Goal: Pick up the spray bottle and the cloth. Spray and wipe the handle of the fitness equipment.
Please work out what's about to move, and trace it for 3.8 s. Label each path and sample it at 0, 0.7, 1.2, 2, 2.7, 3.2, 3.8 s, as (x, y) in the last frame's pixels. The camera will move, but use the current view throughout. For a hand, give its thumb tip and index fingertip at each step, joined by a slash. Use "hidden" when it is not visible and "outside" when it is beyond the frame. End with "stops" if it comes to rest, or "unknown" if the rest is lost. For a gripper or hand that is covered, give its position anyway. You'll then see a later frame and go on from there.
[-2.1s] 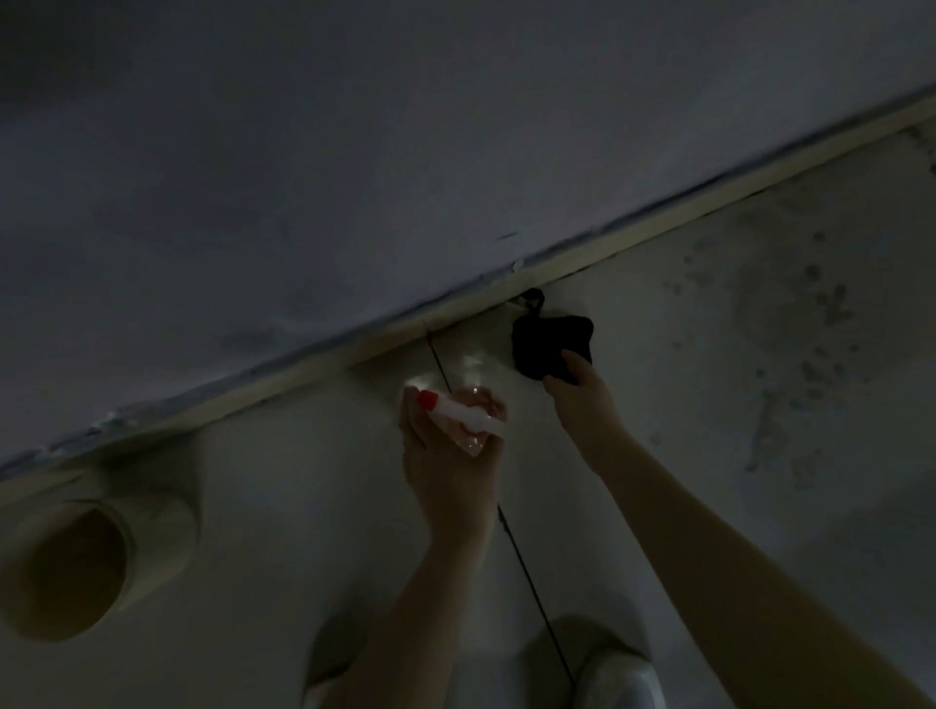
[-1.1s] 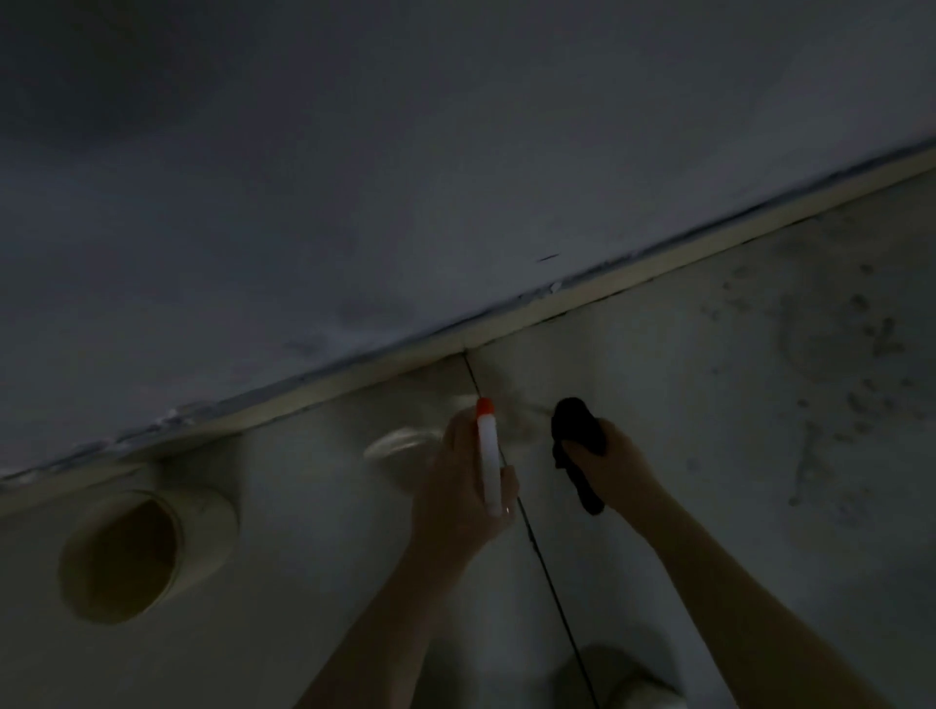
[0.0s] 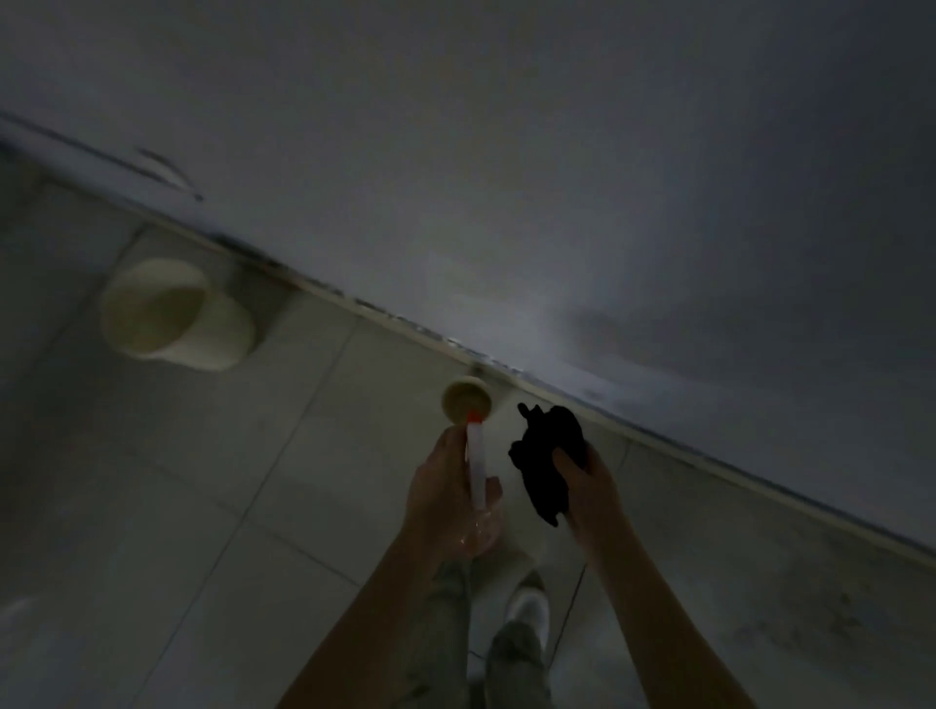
clear pink spray bottle: (478, 504) outside outside outside hidden outside outside
black cloth: (547, 456) (90, 504) outside outside outside outside outside
left hand: (496, 477)/(471, 425) (11, 624)/outside outside outside unknown
right hand: (543, 439)/(530, 447) (73, 473)/(119, 464) outside outside unknown

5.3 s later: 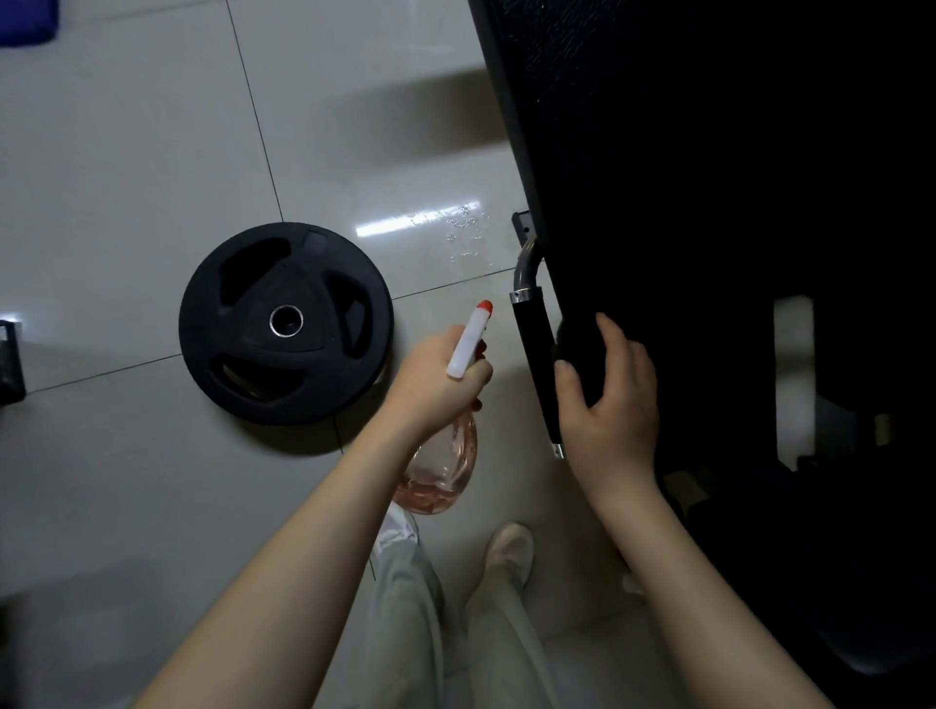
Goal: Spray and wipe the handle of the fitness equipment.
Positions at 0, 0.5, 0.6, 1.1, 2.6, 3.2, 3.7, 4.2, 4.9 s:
clear pink spray bottle: (445, 431) (407, 445) (404, 443) (402, 438) (427, 516) (446, 536) (444, 532) (436, 522) (430, 511)
black cloth: (585, 358) (504, 281) (502, 245) (502, 282) (543, 408) (558, 453) (554, 447) (540, 391) (538, 381)
left hand: (481, 358)/(481, 352) (440, 376)/(442, 371) (435, 376)/(436, 372) (439, 374)/(438, 366) (466, 454)/(470, 439) (489, 479)/(489, 457) (486, 476)/(486, 439) (471, 464)/(474, 439) (465, 453)/(467, 435)
right hand: (566, 356)/(598, 314) (519, 321)/(510, 278) (504, 280)/(503, 268) (521, 318)/(505, 256) (564, 443)/(550, 398) (574, 495)/(569, 443) (574, 478)/(560, 433) (553, 417)/(549, 373) (561, 407)/(562, 373)

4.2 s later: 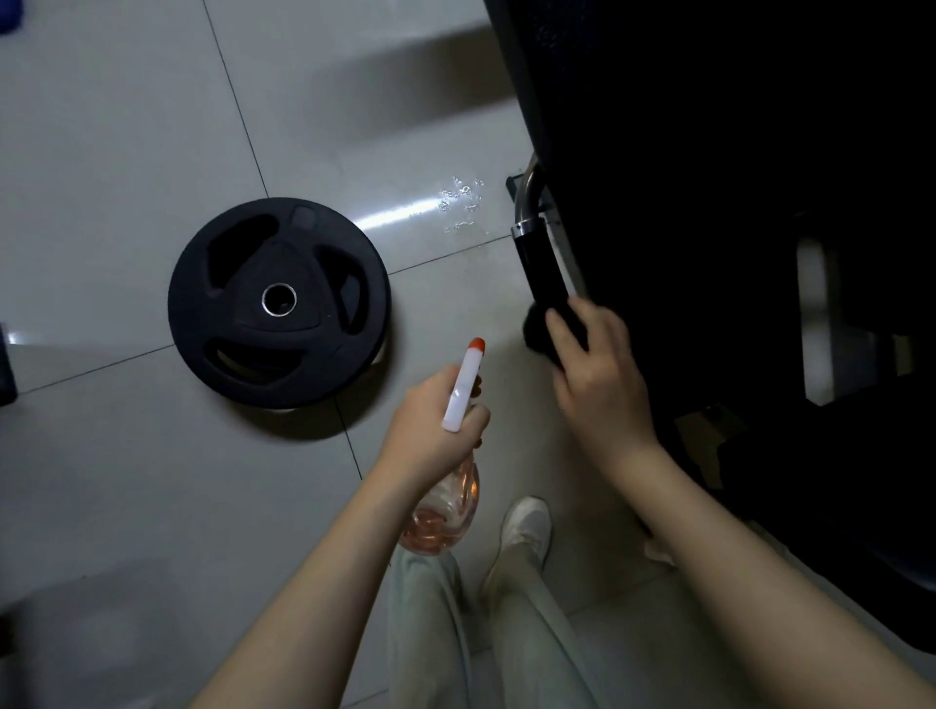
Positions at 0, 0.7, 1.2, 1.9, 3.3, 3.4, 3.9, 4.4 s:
clear pink spray bottle: (448, 474) (440, 462) (452, 463) (432, 473) (459, 488) (463, 490) (471, 492) (493, 480)
black cloth: (550, 330) (547, 322) (559, 372) (525, 299) (618, 461) (574, 427) (563, 390) (574, 421)
left hand: (481, 408)/(483, 386) (474, 398)/(474, 382) (489, 401)/(488, 383) (464, 408)/(468, 386) (500, 424)/(499, 405) (502, 429)/(503, 405) (517, 433)/(512, 404) (541, 418)/(547, 400)
right hand: (566, 357)/(559, 310) (574, 347)/(573, 311) (590, 407)/(575, 364) (546, 322)/(523, 294) (637, 441)/(619, 430) (613, 403)/(576, 395) (601, 381)/(572, 364) (606, 404)/(581, 397)

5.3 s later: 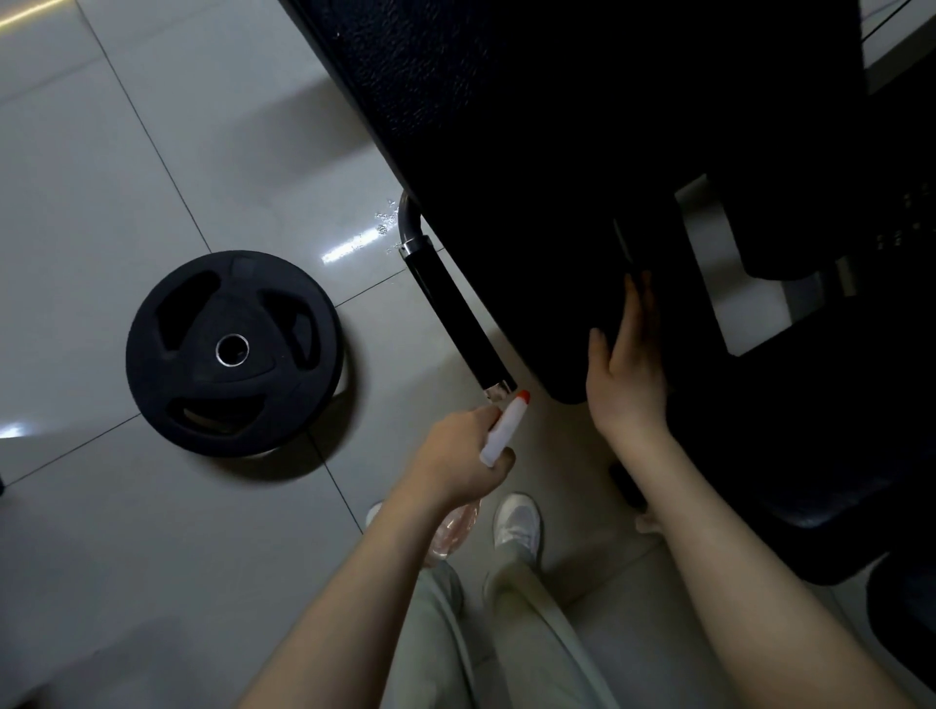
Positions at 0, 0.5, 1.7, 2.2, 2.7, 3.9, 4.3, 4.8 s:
clear pink spray bottle: (468, 500) (452, 472) (394, 417) (382, 437) (389, 466) (417, 487) (435, 482) (441, 483)
black cloth: (614, 329) (611, 319) (464, 237) (465, 261) (500, 311) (583, 432) (557, 437) (572, 415)
left hand: (509, 442)/(509, 417) (491, 402)/(483, 400) (406, 337)/(407, 337) (400, 354)/(397, 352) (417, 380)/(414, 378) (455, 409)/(452, 403) (482, 406)/(473, 394) (493, 409)/(479, 403)
right hand: (592, 325)/(630, 273) (593, 322)/(629, 272) (468, 261)/(437, 216) (461, 294)/(439, 261) (493, 341)/(480, 302) (595, 450)/(584, 429) (586, 430)/(565, 414) (605, 386)/(587, 374)

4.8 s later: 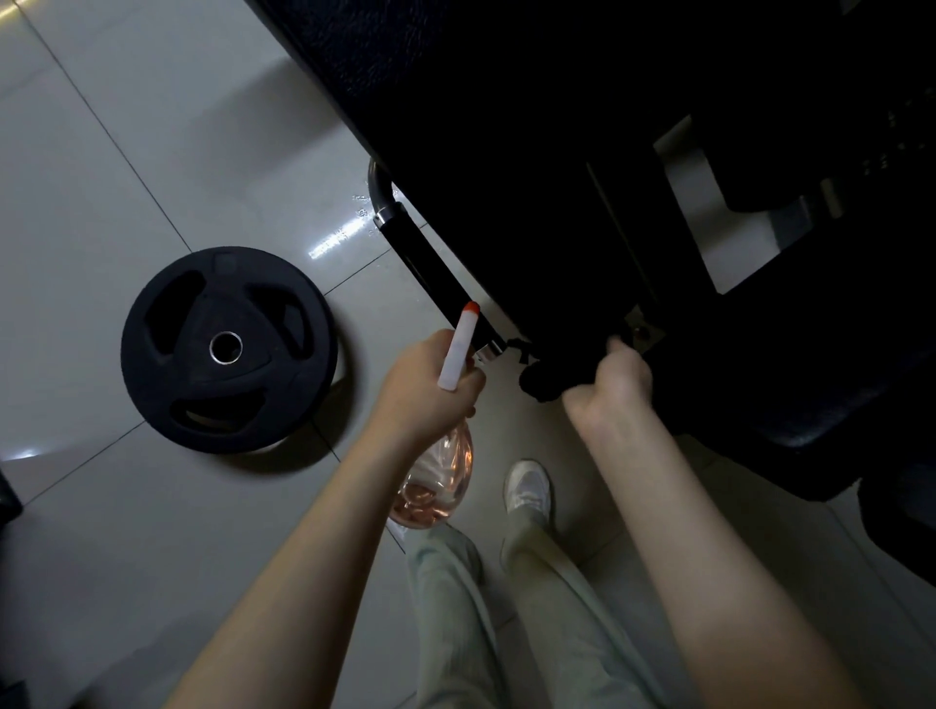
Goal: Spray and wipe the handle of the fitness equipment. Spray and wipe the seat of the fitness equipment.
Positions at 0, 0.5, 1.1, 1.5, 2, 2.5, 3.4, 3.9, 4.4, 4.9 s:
clear pink spray bottle: (439, 444) (455, 454) (417, 432) (327, 369) (238, 290) (241, 209) (160, 153) (203, 219) (196, 223) (159, 186)
black cloth: (565, 368) (587, 355) (549, 210) (480, 186) (369, 91) (364, 90) (344, 76) (323, 67) outside outside
left hand: (483, 367)/(469, 363) (509, 386)/(500, 370) (467, 344)/(458, 338) (346, 277)/(351, 257) (276, 185)/(273, 201) (240, 105)/(250, 114) (164, 54)/(144, 23) (194, 122)/(206, 126) (185, 129)/(199, 128) (149, 90)/(156, 83)
right hand: (594, 334)/(576, 326) (623, 323)/(645, 319) (516, 219)/(547, 149) (453, 220)/(453, 149) (381, 141)/(366, 54) (361, 128)/(355, 45) (350, 130)/(319, 111) (324, 118)/(298, 72) (255, 40)/(245, 8) outside

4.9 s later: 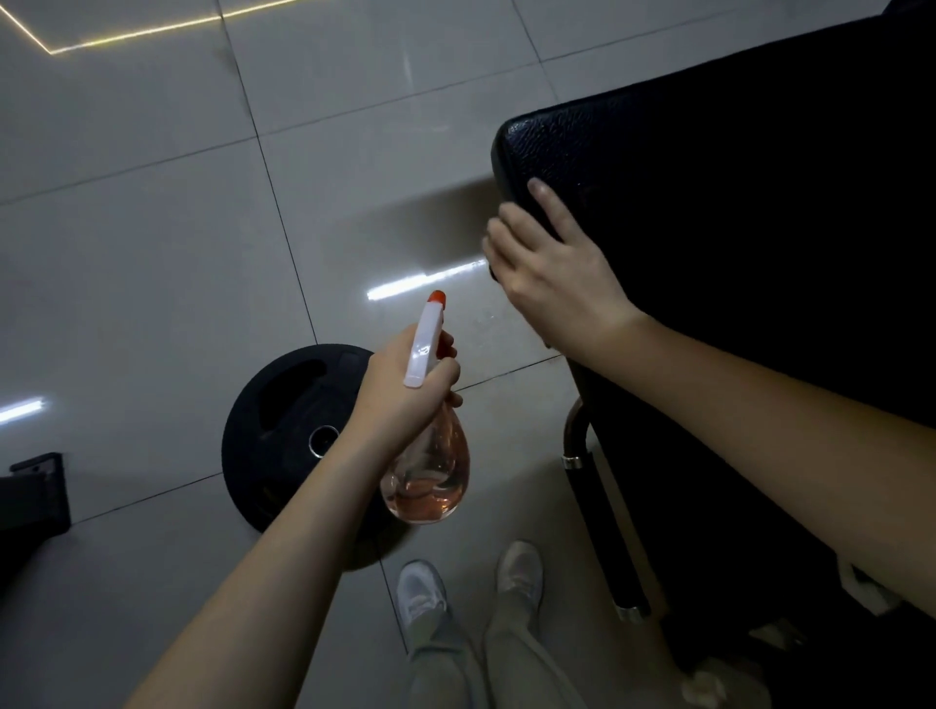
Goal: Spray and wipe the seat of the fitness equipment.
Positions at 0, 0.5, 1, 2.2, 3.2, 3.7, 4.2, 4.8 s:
clear pink spray bottle: (427, 433) (429, 422) (423, 417) (501, 389) (715, 310) (746, 212) (852, 192) (891, 170)
black cloth: (512, 241) (488, 168) (490, 181) (733, 259) (768, 264) (893, 235) (921, 243) outside
left hand: (448, 355)/(450, 344) (446, 343)/(451, 327) (446, 335)/(450, 315) (563, 272)/(568, 261) (858, 167)/(838, 219) (896, 126)/(922, 129) outside outside
right hand: (523, 271)/(508, 235) (513, 224)/(518, 224) (533, 212)/(513, 201) (727, 295)/(754, 232) (751, 298)/(786, 238) (872, 246)/(931, 197) (892, 271)/outside (925, 252)/outside

